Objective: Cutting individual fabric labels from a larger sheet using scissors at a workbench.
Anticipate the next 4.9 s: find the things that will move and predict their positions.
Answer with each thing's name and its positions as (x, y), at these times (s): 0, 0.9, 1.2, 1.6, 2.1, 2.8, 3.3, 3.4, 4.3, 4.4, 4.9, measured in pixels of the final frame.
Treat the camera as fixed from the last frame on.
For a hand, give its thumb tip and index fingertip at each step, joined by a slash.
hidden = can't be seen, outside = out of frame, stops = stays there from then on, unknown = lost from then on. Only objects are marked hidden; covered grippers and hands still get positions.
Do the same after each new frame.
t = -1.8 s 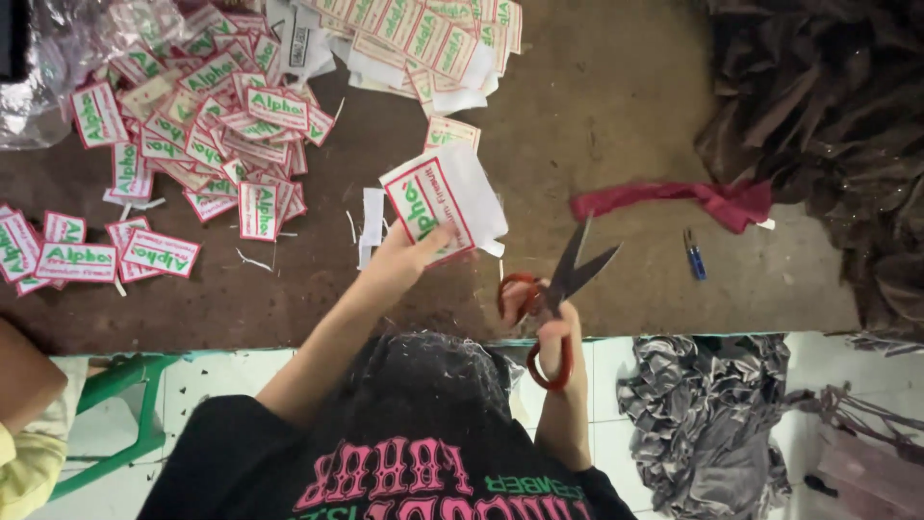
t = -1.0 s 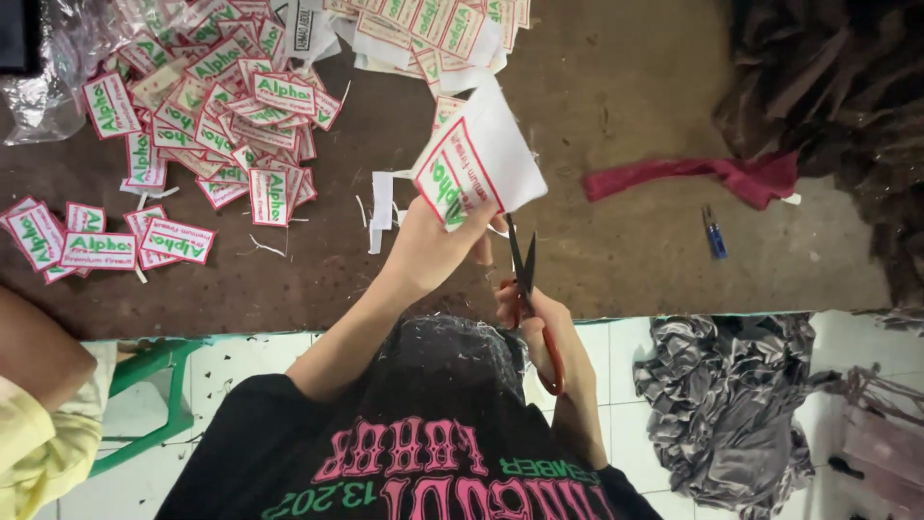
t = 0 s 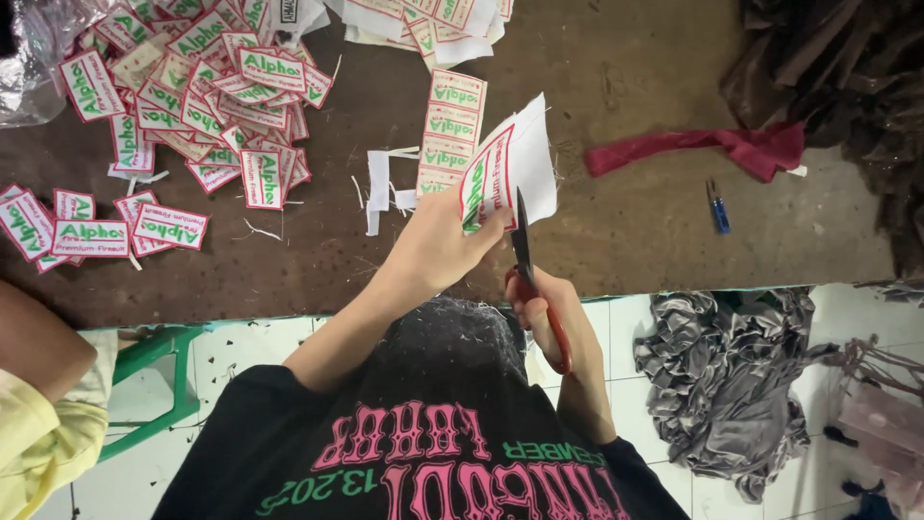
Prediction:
red-handled scissors: (527, 274) (521, 269) (518, 265) (515, 268) (514, 268) (508, 265) (508, 265) (507, 262) (510, 266) (512, 268) (503, 270)
single Alpha fabric label: (494, 176) (486, 181) (483, 180) (469, 169) (473, 175) (475, 186) (473, 189) (473, 189) (473, 212) (479, 219) (464, 209)
left hand: (510, 204)/(503, 218) (506, 201)/(502, 205) (501, 203)/(500, 207) (499, 210)/(491, 181) (499, 207)/(494, 190) (503, 219)/(498, 216) (505, 215)/(508, 212) (502, 221)/(506, 215) (494, 201)/(489, 186) (502, 208)/(497, 193) (486, 196)/(479, 174)
right hand: (536, 303)/(505, 303) (550, 305)/(501, 299) (524, 297)/(500, 295) (511, 289)/(494, 288) (525, 299)/(484, 253) (518, 307)/(480, 286) (521, 314)/(478, 290) (522, 314)/(476, 287) (513, 304)/(481, 292) (512, 300)/(482, 287) (515, 310)/(475, 283)

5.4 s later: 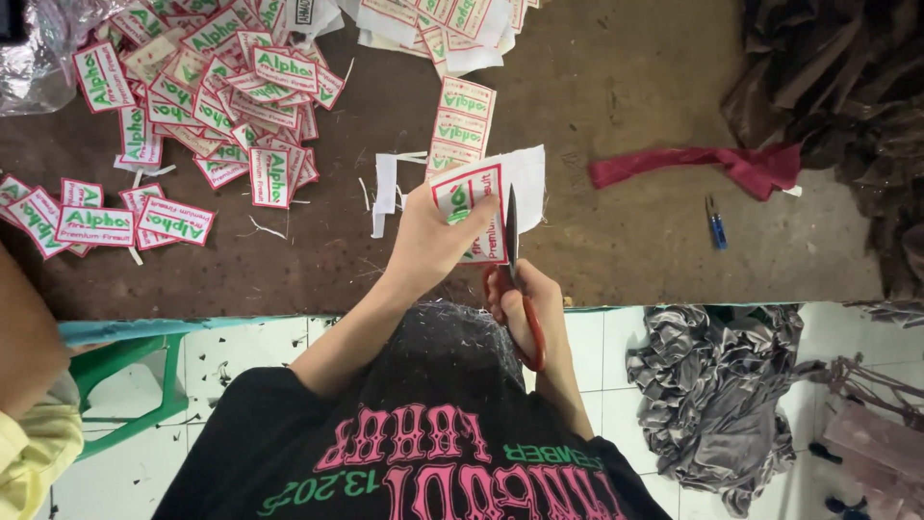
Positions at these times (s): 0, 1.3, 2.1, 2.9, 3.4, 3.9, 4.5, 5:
red-handled scissors: (511, 269) (512, 267) (508, 248) (534, 248) (573, 249) (561, 249) (525, 278) (513, 260)
single Alpha fabric label: (471, 211) (478, 226) (476, 239) (473, 257) (497, 246) (488, 230) (465, 193) (454, 197)
left hand: (497, 202)/(493, 187) (502, 215)/(498, 199) (499, 208)/(488, 209) (486, 227)/(484, 227) (511, 256)/(517, 225) (514, 259)/(522, 231) (511, 192)/(506, 199) (505, 199)/(504, 197)
right hand: (504, 289)/(487, 290) (517, 293)/(483, 295) (515, 288)/(481, 290) (512, 257)/(504, 263) (531, 247)/(528, 256) (520, 245)/(518, 273) (536, 307)/(493, 294) (527, 291)/(487, 289)

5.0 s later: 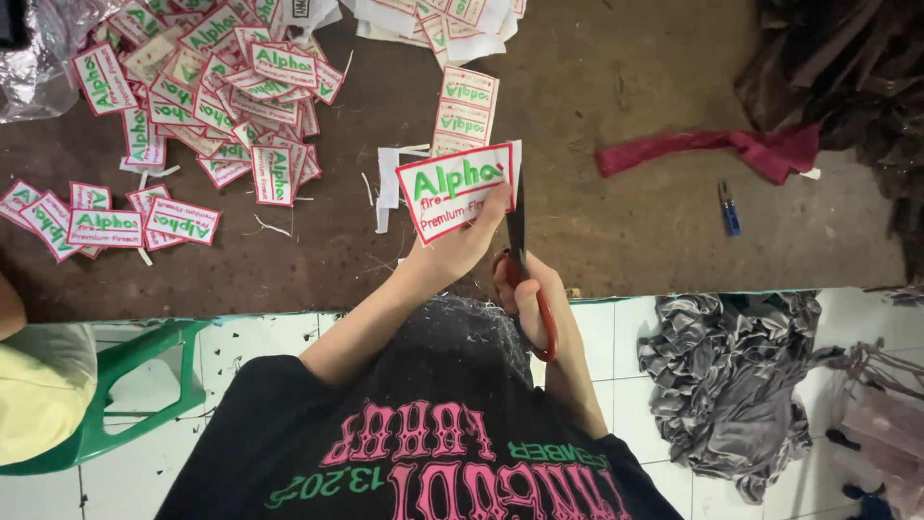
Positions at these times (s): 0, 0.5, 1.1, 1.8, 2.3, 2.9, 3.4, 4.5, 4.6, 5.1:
red-handled scissors: (518, 254) (513, 249) (518, 253) (521, 256) (522, 259) (522, 263) (548, 249) (516, 262) (519, 260) (566, 265)
single Alpha fabric label: (456, 192) (457, 196) (469, 222) (467, 230) (472, 232) (469, 222) (472, 222) (488, 243) stops
left hand: (508, 192)/(507, 191) (508, 199)/(509, 184) (518, 230)/(522, 214) (521, 249)/(529, 231) (520, 258)/(531, 241) (510, 260)/(516, 245) (522, 258)/(524, 246) (481, 221)/(492, 214) (479, 220)/(492, 212) (485, 222)/(500, 215)
right hand: (532, 287)/(493, 284) (523, 289)/(488, 284) (526, 283)/(488, 281) (524, 293)/(494, 291) (523, 285)/(492, 286) (534, 298)/(499, 294) (564, 256)/(514, 293) (490, 287)/(506, 285) (503, 286)/(518, 288) (541, 285)/(587, 251)

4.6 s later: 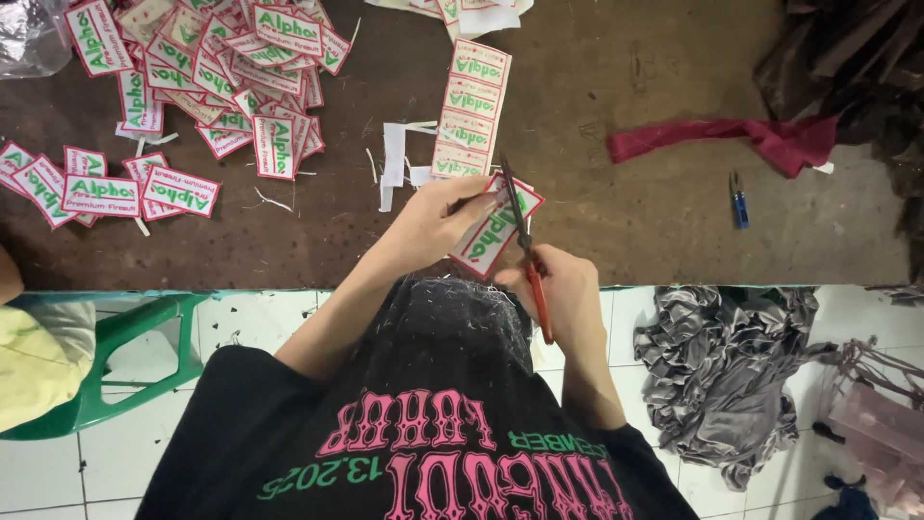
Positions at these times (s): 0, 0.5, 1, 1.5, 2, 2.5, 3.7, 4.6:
red-handled scissors: (525, 243) (574, 250) (573, 255) (569, 261) (542, 276) (503, 291) (525, 260) (531, 237)
single Alpha fabric label: (495, 225) (494, 226) (503, 264) (496, 255) (377, 176) (289, 86) stops
strip of Alpha labels: (471, 110) (471, 110) (471, 110) (471, 110) (471, 110) (471, 110) (530, 137) (509, 153)
single Alpha fabric label: hidden hidden hidden hidden hidden hidden (479, 184) (471, 162)
left hand: (487, 200)/(500, 193) (494, 202)/(510, 195) (506, 229)/(525, 225) (505, 223)/(523, 220) (377, 149)/(379, 142) (405, 119)/(402, 125) (488, 165)/(501, 136) (491, 165)/(497, 139)
right hand: (508, 269)/(523, 272) (548, 270)/(596, 236) (570, 269)/(596, 256) (528, 291)/(591, 275) (514, 268)/(543, 296) (477, 268)/(496, 303) (532, 263)/(496, 280) (506, 265)/(529, 261)

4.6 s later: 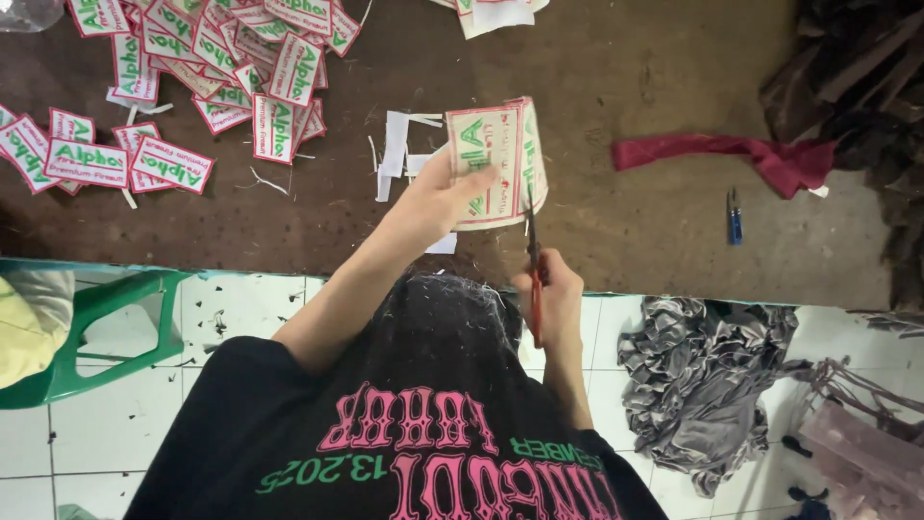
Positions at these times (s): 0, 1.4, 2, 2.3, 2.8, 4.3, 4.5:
red-handled scissors: (533, 246) (531, 264) (529, 260) (527, 255) (530, 251) stops
strip of Alpha labels: (523, 162) (563, 154) (562, 158) (563, 156) (562, 162) (585, 187) (578, 188)
single Alpha fabric label: (482, 168) (494, 165) (492, 172) (490, 169) (499, 181) (499, 226) (500, 226)
left hand: (504, 173)/(510, 146) (499, 167)/(521, 129) (501, 169)/(533, 136) (502, 169)/(536, 145) (514, 186)/(530, 152) (512, 195)/(517, 190) (512, 198)/(517, 193)
right hand: (506, 271)/(529, 269) (545, 311)/(501, 292) (545, 309)/(496, 292) (535, 295)/(502, 291) (535, 289)/(501, 293) (524, 285)/(504, 295) (535, 286)/(506, 298)

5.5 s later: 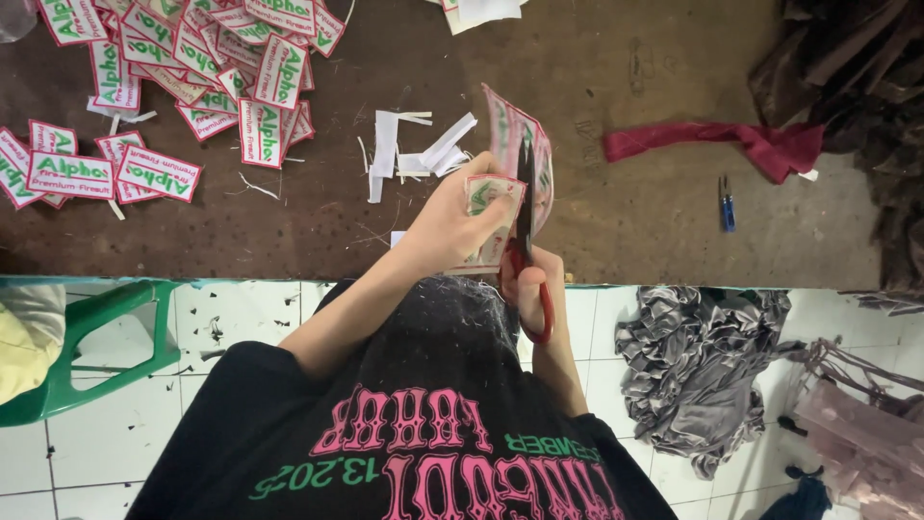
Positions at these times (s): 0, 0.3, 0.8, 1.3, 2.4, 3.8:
red-handled scissors: (523, 240) (548, 243) (577, 235) (572, 244) (546, 269) (534, 261)
single Alpha fabric label: (491, 224) (489, 206) (512, 254) (511, 224) (488, 190) (481, 200)
left hand: (507, 200)/(509, 195) (501, 178)/(501, 169) (497, 270)/(501, 291) (541, 230)/(561, 202) (549, 213)/(542, 207) (548, 226)/(535, 217)
right hand: (532, 273)/(504, 284) (552, 249)/(498, 270) (542, 253)/(529, 254) (519, 244)/(518, 252) (565, 312)/(508, 296) (547, 303)/(507, 299)

